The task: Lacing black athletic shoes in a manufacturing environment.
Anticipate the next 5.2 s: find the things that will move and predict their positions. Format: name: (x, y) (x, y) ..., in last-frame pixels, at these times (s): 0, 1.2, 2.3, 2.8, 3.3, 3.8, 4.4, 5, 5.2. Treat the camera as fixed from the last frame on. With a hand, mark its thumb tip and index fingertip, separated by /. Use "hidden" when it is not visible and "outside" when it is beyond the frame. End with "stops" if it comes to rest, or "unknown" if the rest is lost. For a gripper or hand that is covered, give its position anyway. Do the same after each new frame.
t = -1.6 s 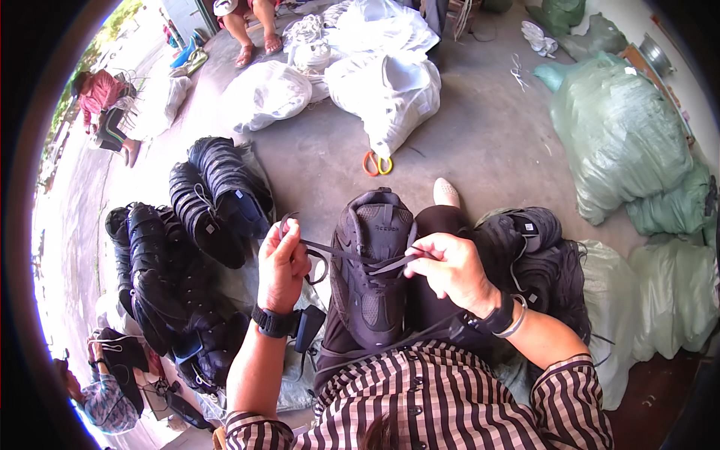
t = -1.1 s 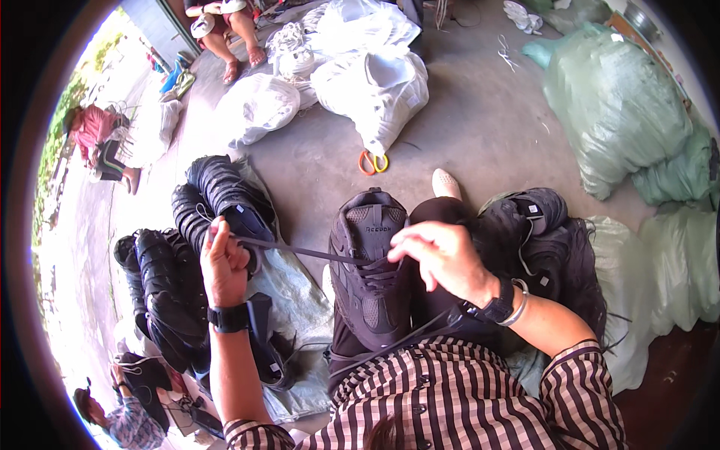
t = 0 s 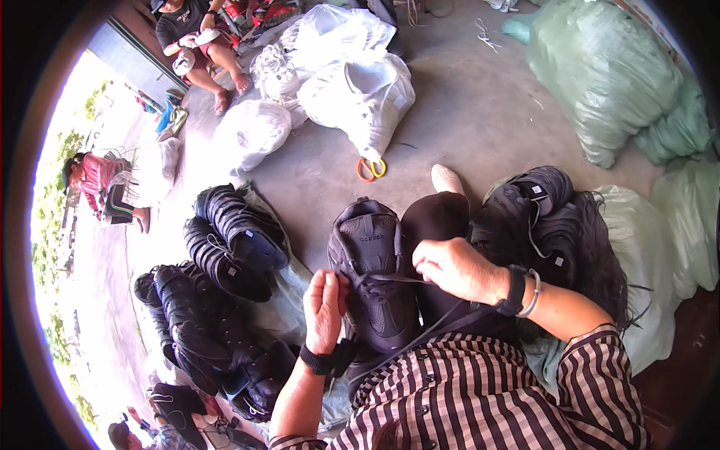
left hand: (333, 275)/(343, 287) (344, 284)/(351, 293) (344, 273)/(350, 284) (348, 269)/(342, 258) (363, 282)/(351, 276) (368, 274)/(366, 262) (352, 263)/(353, 254) (347, 266)/(349, 261) (354, 260)/(355, 257)
right hand: (419, 264)/(418, 259) (409, 261)/(419, 262) (413, 263)/(414, 266) (408, 262)/(411, 258) (406, 271)/(408, 260) (411, 266)/(406, 260) (406, 215)/(402, 223) (413, 225)/(400, 229) (413, 226)/(400, 230)

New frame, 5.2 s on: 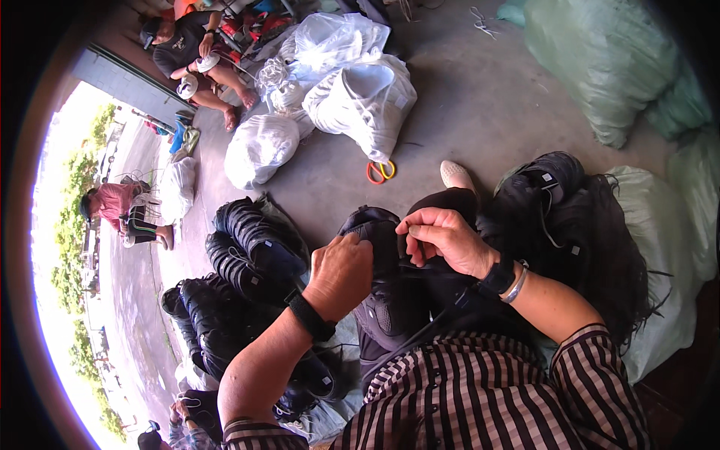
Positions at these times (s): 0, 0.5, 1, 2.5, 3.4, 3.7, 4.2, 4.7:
black athletic shoe: (386, 278) (388, 277) (385, 276) (385, 277) (384, 276) (387, 278) (381, 278) (371, 279)
black shoelace: (393, 276) (396, 275) (413, 263) (384, 274) (383, 276) (386, 268) (380, 278) (365, 271)
left hand: (360, 264)/(361, 261) (370, 265)/(374, 250) (384, 271)/(387, 261) (368, 266)/(359, 261) (365, 271)/(363, 267) (378, 271)/(369, 263) (365, 286)/(364, 294) (274, 288)/(293, 289)
right hand: (412, 229)/(400, 233) (413, 225)/(401, 229) (416, 219)/(407, 214) (400, 252)/(400, 251) (390, 255)/(393, 255) (382, 253)/(386, 261) (392, 282)/(412, 271) (411, 254)/(412, 258)

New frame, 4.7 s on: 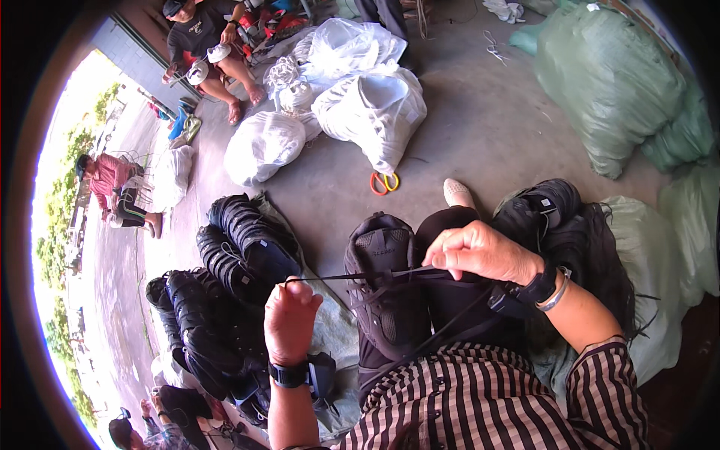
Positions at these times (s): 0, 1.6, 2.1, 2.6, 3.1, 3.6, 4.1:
left hand: (281, 289)/(303, 291) (362, 298)/(361, 293) (364, 293)/(364, 289) (367, 288)/(360, 282) (360, 293)/(350, 296) (323, 270)/(329, 266) (319, 268)/(326, 262)
right hand: (430, 264)/(428, 268) (450, 313)/(443, 310) (451, 248)/(442, 237) (442, 257)/(447, 253) (429, 299)/(434, 290) (443, 282)/(444, 274) (437, 267)/(434, 261)

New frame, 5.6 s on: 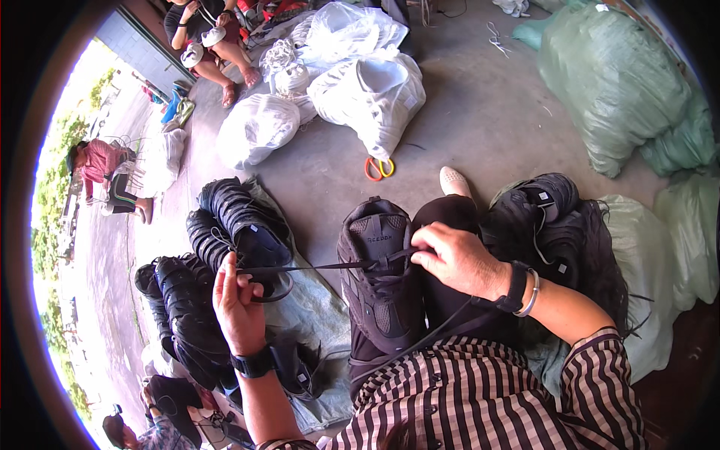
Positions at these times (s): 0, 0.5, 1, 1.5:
left hand: (224, 266)/(227, 252) (310, 279)/(313, 276) (353, 285)/(343, 281) (335, 274)/(336, 275)
right hand: (421, 254)/(428, 247) (489, 220)/(481, 215) (403, 276)/(408, 271) (407, 272)/(411, 265)

